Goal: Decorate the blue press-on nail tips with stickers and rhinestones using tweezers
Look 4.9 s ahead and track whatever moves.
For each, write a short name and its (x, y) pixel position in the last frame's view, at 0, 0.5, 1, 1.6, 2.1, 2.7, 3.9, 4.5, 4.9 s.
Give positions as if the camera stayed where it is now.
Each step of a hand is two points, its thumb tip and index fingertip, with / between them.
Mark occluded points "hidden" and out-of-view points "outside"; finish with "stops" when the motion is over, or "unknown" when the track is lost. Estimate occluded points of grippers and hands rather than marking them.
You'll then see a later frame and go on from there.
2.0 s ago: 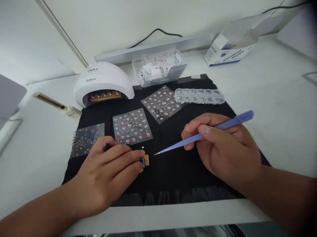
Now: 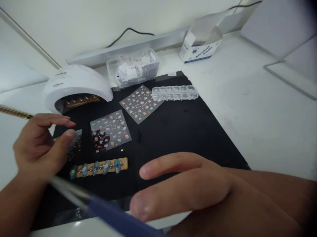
purple tweezers: hidden (169, 142) (187, 109) (151, 125) (121, 127) (111, 141) (128, 126) (142, 110) (105, 151)
cartoon nail sticker sheet: (110, 131) (110, 131) (111, 132) (109, 134) (96, 139) (59, 147) (91, 135) (103, 126) (67, 181)
left hand: (76, 128)/(69, 122) (94, 136)/(94, 120) (104, 143)/(105, 118) (103, 141)/(105, 119) (103, 143)/(103, 118) (64, 151)/(51, 109) (40, 146)/(34, 139) (63, 162)/(57, 165) (37, 171)/(36, 145)

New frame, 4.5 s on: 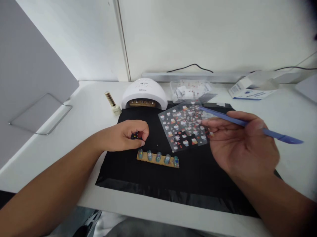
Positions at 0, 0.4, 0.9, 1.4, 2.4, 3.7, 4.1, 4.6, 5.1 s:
purple tweezers: (248, 125) (228, 141) (222, 153) (229, 157) (221, 154) (221, 157) stops
cartoon nail sticker sheet: (185, 126) (172, 153) (166, 163) (169, 151) (166, 151) (165, 151) (166, 152) (166, 152) (167, 155)
left hand: (141, 141)/(141, 141) (150, 140)/(157, 124) (158, 154)/(162, 140) (159, 151)/(165, 139) (159, 145)/(164, 143) (158, 146)/(166, 143) stops
right hand: (255, 116)/(234, 114) (243, 137)/(219, 135) (233, 156)/(205, 150) (251, 163)/(205, 153) (216, 157)/(199, 151) (217, 161)/(200, 156) (217, 162)/(200, 155) (216, 162)/(200, 156) (213, 162)/(196, 155)

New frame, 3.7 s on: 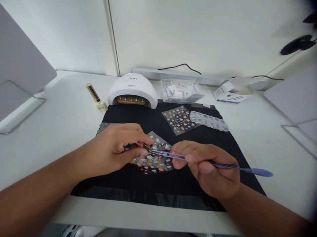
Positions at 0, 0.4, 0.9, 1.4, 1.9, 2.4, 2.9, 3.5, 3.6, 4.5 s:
purple tweezers: (210, 163) (210, 164) (211, 163) (209, 165) (208, 162) (206, 164) (213, 160) (221, 166) (221, 166) (213, 161)
cartoon nail sticker sheet: (153, 155) (153, 155) (154, 155) (154, 159) (152, 161) (150, 166) (150, 156) (139, 131) (138, 129) (145, 132)
left hand: (145, 149)/(154, 145) (145, 149)/(153, 146) (145, 150)/(153, 146) (147, 151)/(154, 146) (147, 152)/(152, 151) (146, 157)/(144, 159) (145, 149)/(141, 154) (135, 123)/(130, 126) (133, 121)/(129, 123) (138, 135)/(140, 134)
right hand: (205, 166)/(188, 161) (204, 167)/(189, 160) (204, 167)/(188, 161) (201, 167)/(184, 160) (201, 163)/(186, 158) (200, 167)/(184, 160) (210, 165)/(193, 157) (210, 169)/(197, 161) (211, 170)/(197, 163) (194, 166)/(190, 155)

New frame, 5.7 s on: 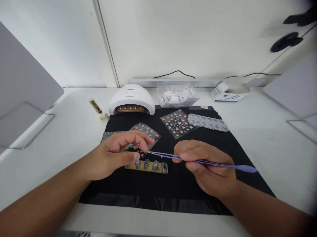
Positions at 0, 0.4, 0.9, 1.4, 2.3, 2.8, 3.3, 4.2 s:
purple tweezers: (202, 161) (202, 161) (203, 161) (203, 162) (215, 164) (235, 158) (206, 155) (207, 155)
left hand: (142, 153)/(145, 153) (142, 154)/(145, 153) (143, 154)/(146, 154) (143, 153)/(146, 153) (141, 151)/(142, 145) (155, 174)/(158, 168) (162, 174)/(159, 171) (162, 171)/(163, 165)
right hand: (187, 163)/(182, 157) (188, 164)/(182, 157) (189, 165)/(183, 158) (188, 165)/(184, 158) (200, 164)/(194, 159) (227, 157)/(226, 153) (193, 154)/(193, 153) (192, 155)/(191, 154)

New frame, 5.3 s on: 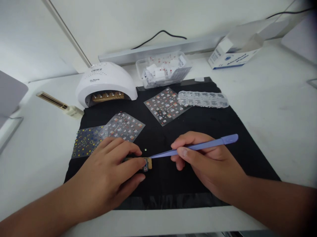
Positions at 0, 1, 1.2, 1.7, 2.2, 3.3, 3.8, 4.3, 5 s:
purple tweezers: (194, 147) (204, 133) (206, 132) (217, 134) (165, 151) stops
cream gel polish bottle: (74, 112) (74, 112) (74, 112) (74, 112) (74, 112) (90, 147) (96, 149) (90, 158) (88, 144)
gold polish cap with brush: (52, 100) (52, 100) (52, 100) (52, 100) (52, 100) (108, 128) (116, 133) (114, 142) (167, 123)
left hand: (139, 170)/(146, 165) (142, 170)/(150, 165) (143, 170)/(149, 164) (84, 132)/(83, 132) (49, 112)/(38, 100) (86, 156)/(83, 155) (94, 158)/(91, 156) (88, 169)/(94, 163) (86, 150)/(88, 150)
right hand: (175, 148)/(174, 147) (188, 128)/(191, 130) (190, 127)/(191, 129) (187, 130)/(181, 129) (169, 147)/(155, 145) (102, 163)/(93, 119) (111, 134)/(109, 129) (112, 149)/(104, 145) (157, 125)/(156, 114)

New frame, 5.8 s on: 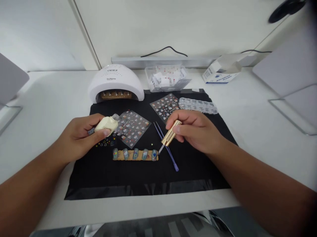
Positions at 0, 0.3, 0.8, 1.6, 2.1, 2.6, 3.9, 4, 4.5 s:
cream gel polish bottle: (106, 125) (106, 125) (107, 126) (105, 125) (105, 125) (105, 125) (95, 132) (97, 136) (99, 138)
gold polish cap with brush: (172, 133) (172, 133) (171, 127) (168, 128) (167, 132) (167, 136) (167, 106) (156, 116) (152, 118)
left hand: (108, 130)/(106, 130) (108, 129)/(106, 129) (110, 130)/(107, 131) (108, 129)/(106, 130) (108, 130)/(105, 131) (108, 129)/(105, 131) (100, 138)/(100, 141) (97, 139)/(98, 143) (102, 142)/(107, 143)
right hand: (169, 128)/(168, 129) (171, 128)/(168, 129) (171, 127)/(167, 129) (168, 127)/(165, 128) (167, 128)/(164, 129) (168, 129)/(166, 131) (172, 101)/(172, 99) (157, 107)/(158, 105) (151, 113)/(150, 112)

